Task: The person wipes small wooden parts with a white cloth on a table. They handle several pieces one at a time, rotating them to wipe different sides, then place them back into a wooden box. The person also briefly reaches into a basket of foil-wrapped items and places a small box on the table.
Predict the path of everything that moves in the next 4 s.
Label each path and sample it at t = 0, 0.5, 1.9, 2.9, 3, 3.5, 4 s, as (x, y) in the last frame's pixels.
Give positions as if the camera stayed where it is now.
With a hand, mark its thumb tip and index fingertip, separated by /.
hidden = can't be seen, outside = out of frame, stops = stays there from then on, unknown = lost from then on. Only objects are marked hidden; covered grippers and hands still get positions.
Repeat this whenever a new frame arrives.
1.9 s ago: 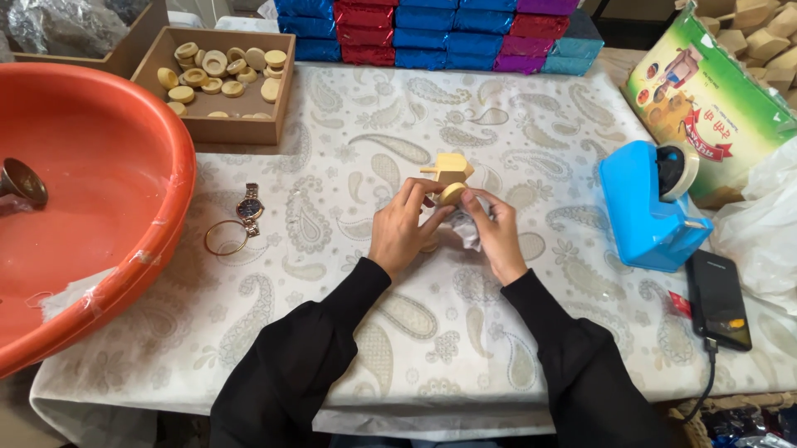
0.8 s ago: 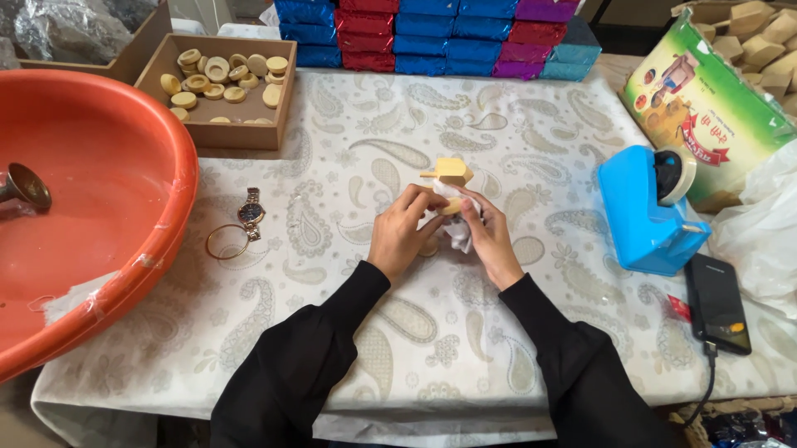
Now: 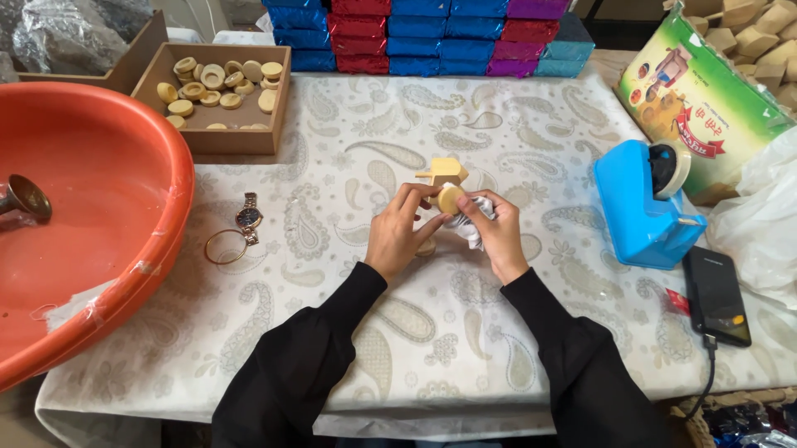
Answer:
round wooden cap: (450, 199) (455, 207) (442, 203) (385, 195) stops
round wooden cap: (426, 248) (426, 248) (426, 248) hidden hidden (441, 218) (442, 201)
white cloth: (471, 221) (463, 226) (456, 231) (420, 233) (421, 233) (465, 228) (456, 225)
left hand: (451, 218)/(436, 195) (446, 217)/(446, 198) (442, 214)/(435, 189) (382, 196)/(377, 182) (383, 194)/(379, 179) (437, 222)/(424, 205) (439, 213)/(432, 186)
right hand: (463, 199)/(458, 200) (459, 203)/(453, 184) (454, 205)/(455, 217) (414, 257)/(409, 229) (417, 249)/(410, 227) (452, 210)/(443, 199) (461, 205)/(451, 195)

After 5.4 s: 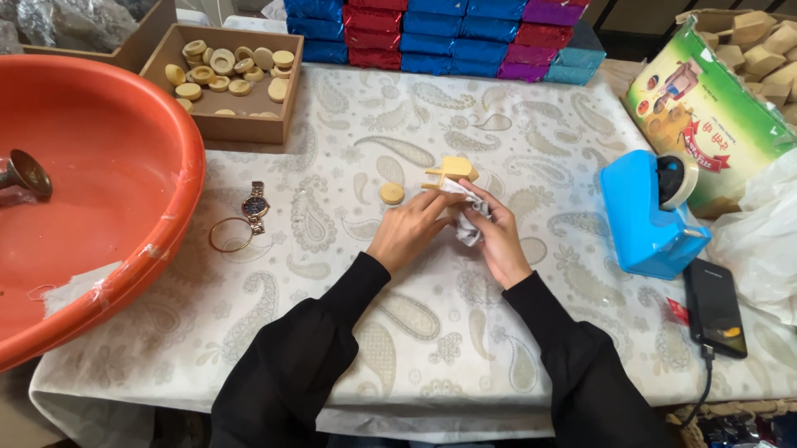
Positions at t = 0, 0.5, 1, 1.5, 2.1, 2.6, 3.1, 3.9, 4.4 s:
white cloth: (468, 217) (477, 218) (464, 227) (465, 231) (460, 232) (469, 227) (462, 233) (456, 226) (467, 227)
right hand: (467, 210)/(462, 183) (468, 207)/(468, 192) (466, 206)/(454, 197) (468, 217)/(460, 189) (478, 199)/(456, 197) (468, 206)/(461, 197) (476, 200)/(455, 196) (459, 209)/(450, 195) (462, 207)/(460, 193)

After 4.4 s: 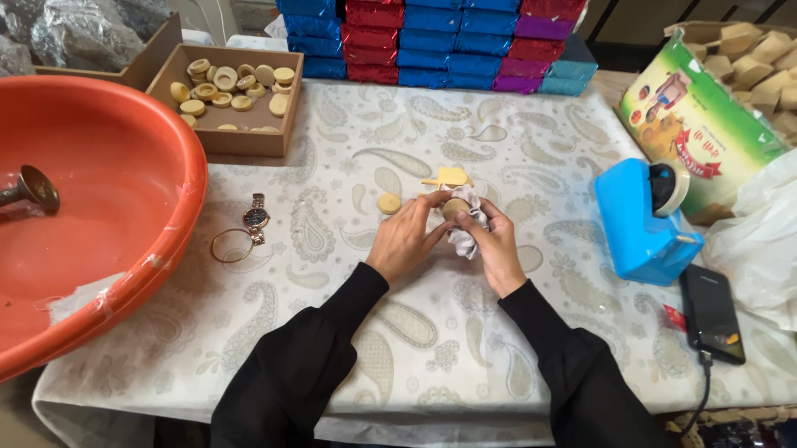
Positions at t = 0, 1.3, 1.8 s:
left hand: (451, 225)/(445, 191) (417, 196)/(417, 183) (443, 235)/(443, 209)

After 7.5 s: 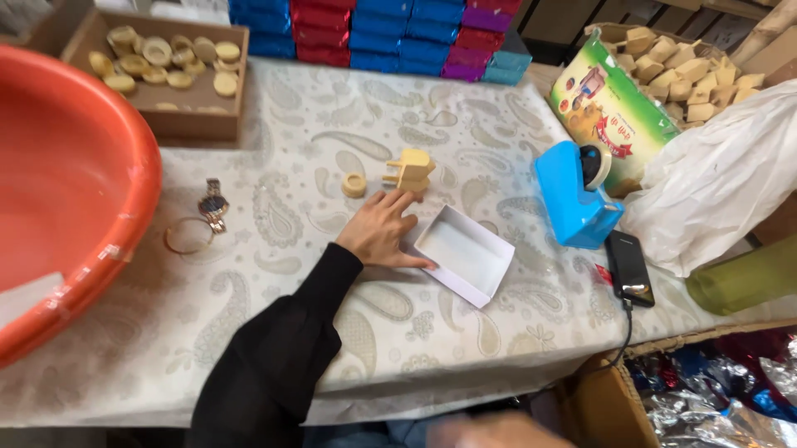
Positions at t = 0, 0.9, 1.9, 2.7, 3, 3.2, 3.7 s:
white cloth: hidden (447, 186) (431, 198) (400, 220) (412, 229) (435, 232) (405, 223)
small white box: (464, 254) (442, 232) (421, 223) stops
left hand: (431, 269)/(407, 225) (440, 250)/(411, 227) (425, 345)/(432, 329) (410, 258)/(390, 189) (408, 266)/(387, 190) stops
right hand: (505, 403)/(500, 361) (458, 182)/(448, 170) (430, 199)/(429, 182) (401, 226)/(399, 219) (412, 247)/(399, 241) (442, 241)/(429, 229) (405, 237)/(401, 227)

